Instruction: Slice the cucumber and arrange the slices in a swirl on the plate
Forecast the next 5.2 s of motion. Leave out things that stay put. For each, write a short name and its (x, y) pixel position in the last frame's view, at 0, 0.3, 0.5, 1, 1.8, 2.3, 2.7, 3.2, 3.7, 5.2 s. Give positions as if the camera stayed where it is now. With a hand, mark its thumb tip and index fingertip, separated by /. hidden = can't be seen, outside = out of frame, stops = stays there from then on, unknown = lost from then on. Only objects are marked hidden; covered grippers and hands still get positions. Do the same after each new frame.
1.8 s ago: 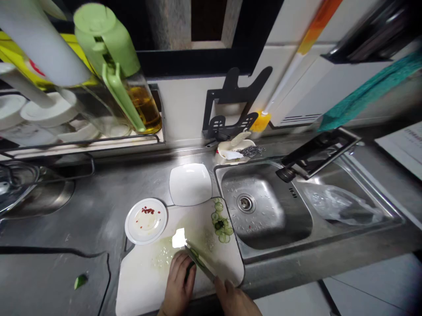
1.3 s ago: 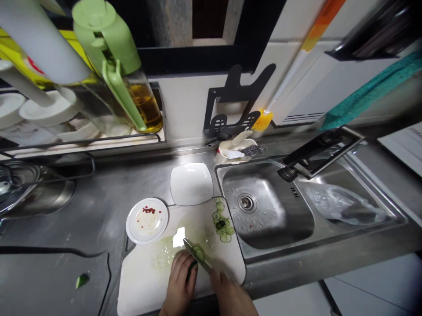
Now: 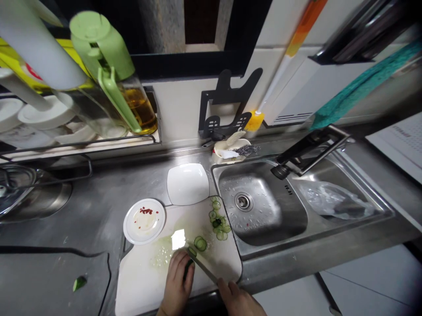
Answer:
kitchen knife: hidden hidden (201, 264) (196, 257) (203, 265) (201, 263) (200, 262) (198, 260) (193, 254) hidden

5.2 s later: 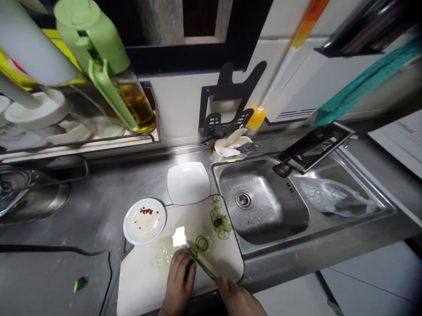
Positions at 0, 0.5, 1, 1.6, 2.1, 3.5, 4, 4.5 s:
kitchen knife: hidden (198, 258) (196, 251) (206, 268) (205, 267) (201, 255) (203, 262) (205, 268)

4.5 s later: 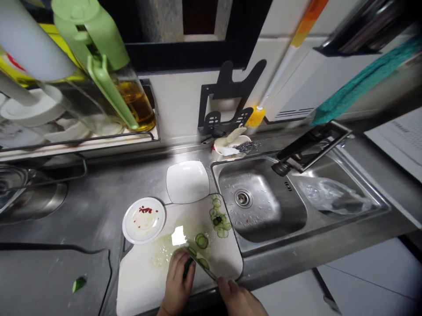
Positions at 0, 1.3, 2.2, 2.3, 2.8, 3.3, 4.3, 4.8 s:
kitchen knife: (205, 266) (193, 251) (211, 258) (212, 260) (205, 266) (203, 266) stops
large cucumber piece: (188, 263) (188, 263) (165, 263) (165, 263) (168, 269) (183, 260) (180, 263) (180, 263)
left hand: (190, 263)/(190, 255) (190, 264)/(191, 254) (204, 239)/(200, 235) (202, 234)/(199, 234) (175, 264)/(171, 255) (186, 259)/(185, 248) (183, 261)/(184, 253) (183, 260)/(185, 252)
right hand: (237, 302)/(219, 288) (220, 274)/(206, 268) (233, 271)/(218, 254) (241, 281)/(222, 262) (232, 291)/(216, 281) unknown

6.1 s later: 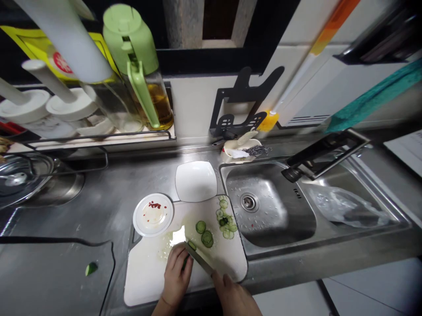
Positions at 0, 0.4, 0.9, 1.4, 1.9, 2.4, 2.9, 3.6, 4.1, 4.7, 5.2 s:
kitchen knife: (202, 260) (201, 258) (198, 254) (194, 249) (201, 258) (203, 263) (200, 258) (196, 251) (192, 245) (191, 247) (217, 262)
large cucumber piece: (186, 259) (185, 259) (186, 259) (186, 259) (186, 259) (186, 260) (186, 259) (185, 259) (186, 259) (142, 262) (141, 266)
left hand: (188, 256)/(190, 250) (188, 256)/(190, 250) (188, 256)/(190, 250) (188, 256)/(191, 249) (188, 257)/(190, 250) (188, 256)/(190, 250) (188, 256)/(190, 250) (188, 256)/(191, 249) (188, 256)/(191, 249) (147, 261)/(144, 253) (182, 252)/(181, 243)
right hand: (230, 289)/(213, 273) (229, 286)/(212, 273) (223, 279)/(208, 266) (216, 270)/(205, 259) (231, 286)/(213, 272) (234, 295)/(215, 279) (229, 286)/(212, 275) (223, 275)/(208, 267) (214, 267)/(202, 259) (218, 271)/(205, 260) (252, 297)/(230, 280)

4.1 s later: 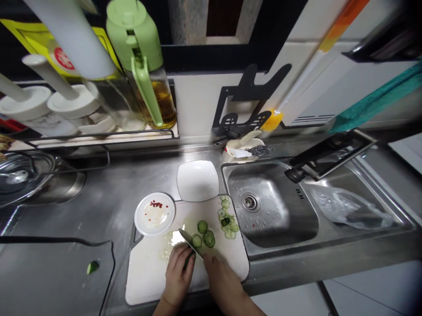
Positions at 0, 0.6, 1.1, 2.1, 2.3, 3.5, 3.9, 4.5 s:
kitchen knife: (193, 245) (193, 247) (219, 262) (226, 267) (227, 267) (211, 255) hidden hidden
large cucumber piece: (187, 259) (143, 263) (141, 268) stops
cucumber slice: (196, 241) (196, 241) (196, 241) (198, 240) (198, 240) (188, 247) stops
left hand: (190, 256)/(193, 249) (149, 260)/(146, 252) (184, 252)/(183, 243) (193, 242)/(194, 242) (193, 243)/(194, 241) (181, 248)/(185, 247) (179, 247)/(183, 250) (179, 247)/(183, 250)
right hand: (216, 268)/(204, 259) (220, 272)/(207, 260) (255, 298)/(232, 281) (262, 305)/(238, 287) (262, 307)/(238, 285) (239, 288)/(219, 267) unknown

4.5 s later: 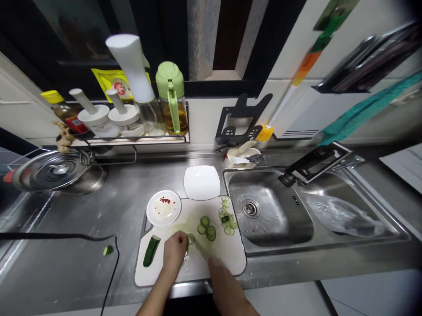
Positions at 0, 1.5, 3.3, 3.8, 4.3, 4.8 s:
kitchen knife: hidden (212, 261) (209, 252) (213, 258) stops
cucumber slice: (191, 239) (177, 233) (177, 233) hidden hidden hidden
cucumber slice: (201, 229) (203, 230) (195, 237) (177, 233) stops
left hand: (184, 237)/(187, 241) (198, 227)/(201, 229) (189, 237)/(192, 241) (172, 234)/(173, 235) (191, 226)/(190, 220) (202, 222)/(206, 221)

